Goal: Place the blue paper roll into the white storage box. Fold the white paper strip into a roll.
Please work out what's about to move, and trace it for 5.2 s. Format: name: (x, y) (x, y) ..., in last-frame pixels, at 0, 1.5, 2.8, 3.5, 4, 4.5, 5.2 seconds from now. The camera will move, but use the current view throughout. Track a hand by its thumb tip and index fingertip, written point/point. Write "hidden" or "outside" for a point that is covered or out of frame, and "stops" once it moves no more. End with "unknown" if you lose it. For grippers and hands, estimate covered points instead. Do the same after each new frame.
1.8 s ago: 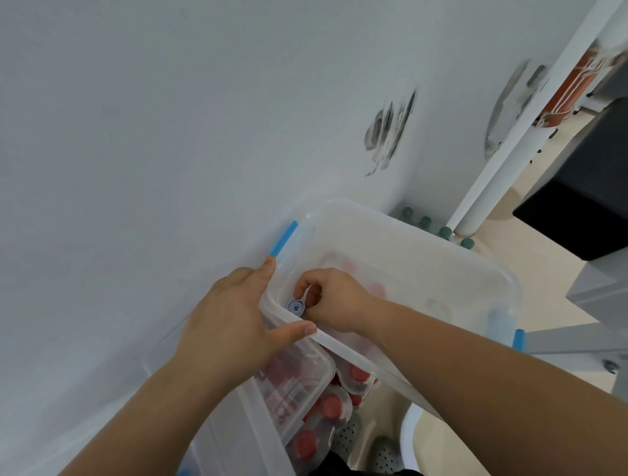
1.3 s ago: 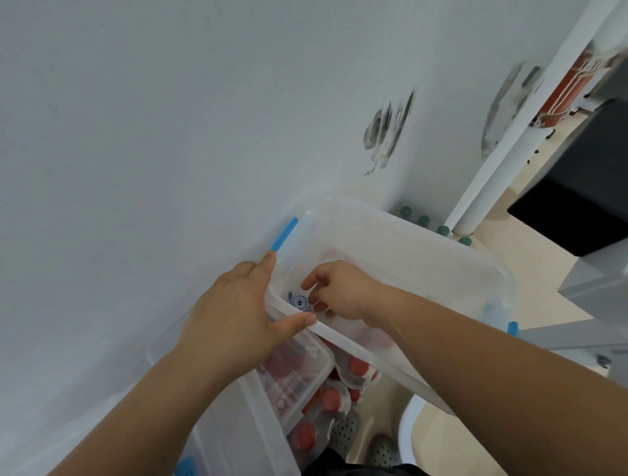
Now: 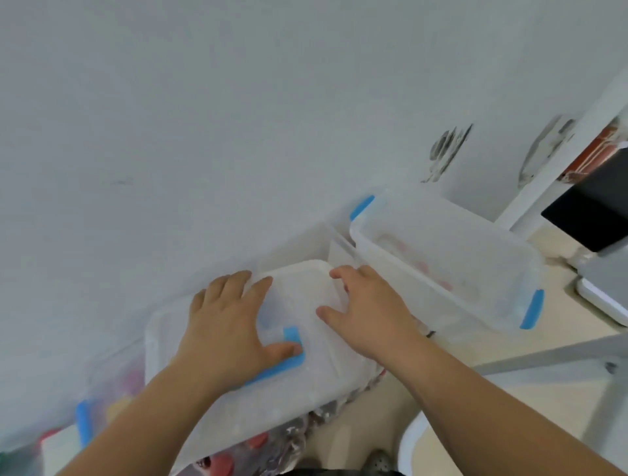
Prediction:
white box lid with blue handle: (270, 353) (457, 246) (445, 246) (453, 240) (480, 257) hidden hidden
white paper strip: (61, 451) (61, 451) (61, 451) (61, 451) (61, 451) (61, 451) outside
left hand: (302, 341)/(268, 274) (402, 233)/(384, 184) (401, 230)/(370, 185) (406, 208)/(384, 183) (307, 299)/(276, 255) outside outside
right hand: (316, 306)/(331, 269) (538, 263)/(552, 259) (521, 280)/(520, 287) (533, 272)/(564, 278) (377, 272)/(397, 240) outside/(57, 443) outside/(78, 447)

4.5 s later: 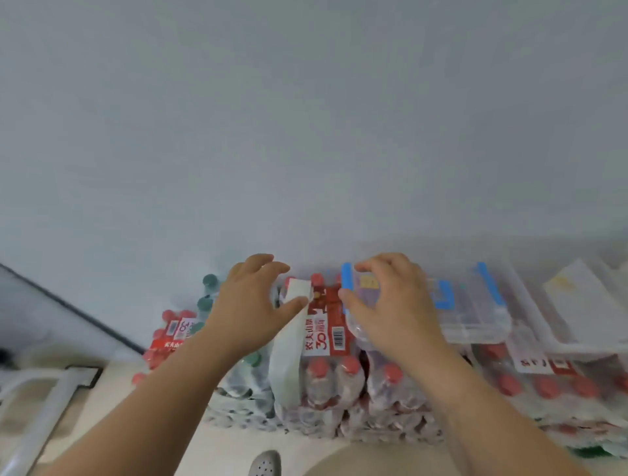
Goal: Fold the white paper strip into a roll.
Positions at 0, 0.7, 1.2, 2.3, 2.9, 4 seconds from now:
white paper strip: (289, 343) (291, 334) (256, 304) (142, 333) (135, 339) (143, 330)
left hand: (309, 299)/(289, 269) (231, 323)/(235, 302) (238, 304)/(244, 299) (145, 311)/(139, 306) (138, 307)/(134, 300) (139, 300)/(143, 298)
right hand: (342, 289)/(356, 269) (285, 312)/(304, 295) (252, 308)/(250, 295) (134, 304)/(141, 306) (142, 310)/(139, 306) (148, 304)/(142, 301)

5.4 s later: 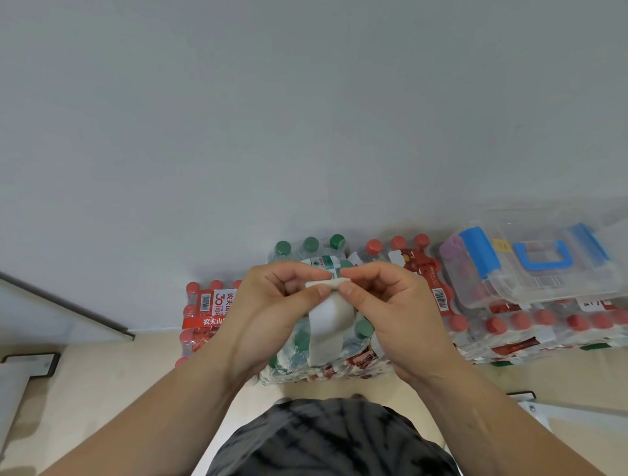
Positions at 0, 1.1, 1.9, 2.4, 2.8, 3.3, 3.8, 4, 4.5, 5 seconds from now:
white paper strip: (330, 316) (419, 328) (555, 403) (571, 415) (576, 421) (593, 426) (592, 422) (563, 401) (572, 402) (565, 399)
left hand: (324, 287)/(328, 278) (406, 299)/(417, 299) (522, 380)/(555, 392) (560, 391)/(553, 370) (577, 404)/(560, 380) (593, 421)/(591, 385) (566, 387)/(570, 369) (534, 363)/(537, 361) (553, 375)/(552, 367) (548, 380)/(565, 355)
right hand: (342, 287)/(341, 276) (427, 320)/(436, 329) (555, 369)/(562, 360) (556, 376)/(576, 371) (568, 380)/(566, 366) (606, 390)/(581, 368) (614, 378)/(583, 369) (572, 359)/(577, 356) (575, 371)/(582, 364) (568, 377)/(585, 367)

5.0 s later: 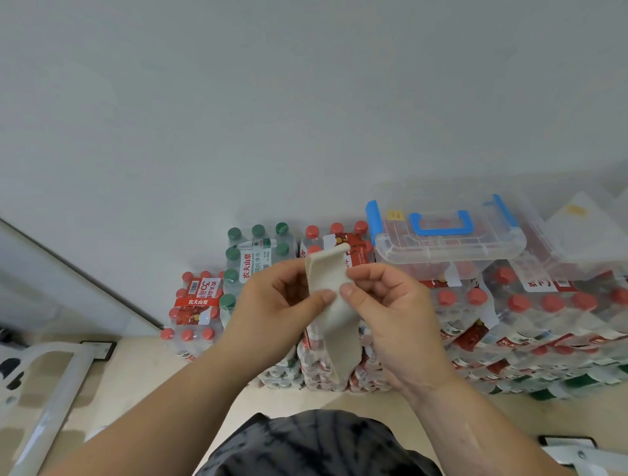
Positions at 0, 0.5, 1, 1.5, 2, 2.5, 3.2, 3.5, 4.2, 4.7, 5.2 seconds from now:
white paper strip: (334, 302) (331, 309) (337, 323) (338, 328) (331, 321) (338, 326) (334, 327) (329, 320) (326, 325) (323, 320) (323, 317)
left hand: (325, 289)/(333, 265) (319, 281)/(328, 280) (318, 282)/(330, 277) (323, 294)/(335, 289) (319, 293)/(332, 282) (328, 287)/(335, 283) (320, 292)/(329, 287) (325, 293)/(330, 278) (321, 290)/(324, 282) (314, 292)/(318, 272) (315, 288)/(319, 276)
right hand: (342, 286)/(347, 274) (347, 274)/(346, 274) (341, 287)/(342, 286) (343, 293)/(343, 286) (339, 292)/(336, 284) (340, 285)/(338, 281) (337, 286)/(335, 270) (338, 292)/(336, 280) (332, 294)/(338, 292) (333, 290)/(334, 283) (328, 286)/(335, 281)

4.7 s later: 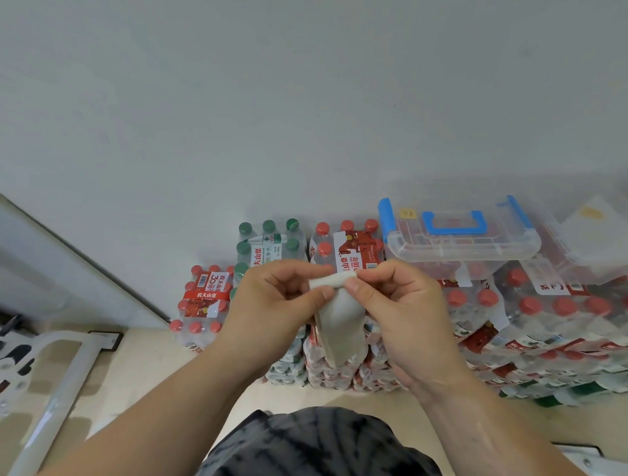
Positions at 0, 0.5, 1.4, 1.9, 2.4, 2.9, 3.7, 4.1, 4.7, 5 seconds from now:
white paper strip: (339, 312) (340, 309) (350, 299) (353, 289) (350, 308) (347, 314) (354, 306) (362, 309) (351, 296) (346, 284)
left hand: (329, 285)/(335, 265) (332, 280)/(336, 269) (337, 273)/(342, 258) (348, 268)/(351, 253) (344, 286)/(345, 260) (340, 294)/(344, 274) (351, 278)/(358, 261) (358, 281)/(360, 263) (334, 256)/(341, 251) (330, 250)/(339, 246)
right hand: (349, 283)/(350, 276) (345, 278)/(352, 274) (360, 268)/(359, 269) (364, 264)/(366, 263) (363, 270)/(366, 274) (366, 281)/(369, 271) (367, 272)/(368, 266) (380, 271)/(383, 265) (354, 293)/(360, 252) (365, 281)/(368, 284)

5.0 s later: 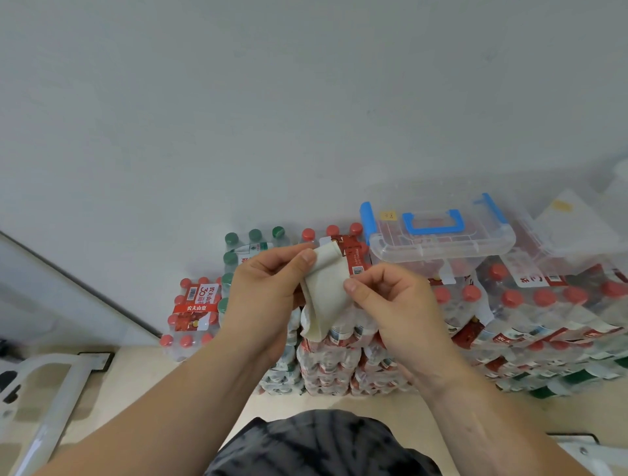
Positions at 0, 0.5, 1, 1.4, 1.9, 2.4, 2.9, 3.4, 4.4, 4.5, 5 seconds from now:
white paper strip: (326, 288) (334, 289) (342, 298) (351, 307) (356, 323) (340, 316) (360, 322) (346, 309) (299, 276) (303, 273) (358, 281)
left hand: (309, 255)/(317, 251) (314, 253)/(319, 249) (330, 278)/(328, 273) (333, 288)/(331, 289) (333, 297)/(339, 286) (326, 292)/(327, 281) (340, 305)/(338, 302) (338, 297)/(339, 284) (293, 271)/(298, 247) (293, 270)/(300, 247) (360, 284)/(361, 266)
right hand: (345, 284)/(348, 287) (339, 288)/(345, 287) (342, 288)/(357, 280) (347, 287)/(358, 266) (343, 286)/(344, 278) (345, 297)/(345, 262) (348, 283)/(349, 277) (356, 281)/(355, 272) (308, 276)/(317, 258) (319, 275)/(326, 258) (377, 286)/(381, 270)

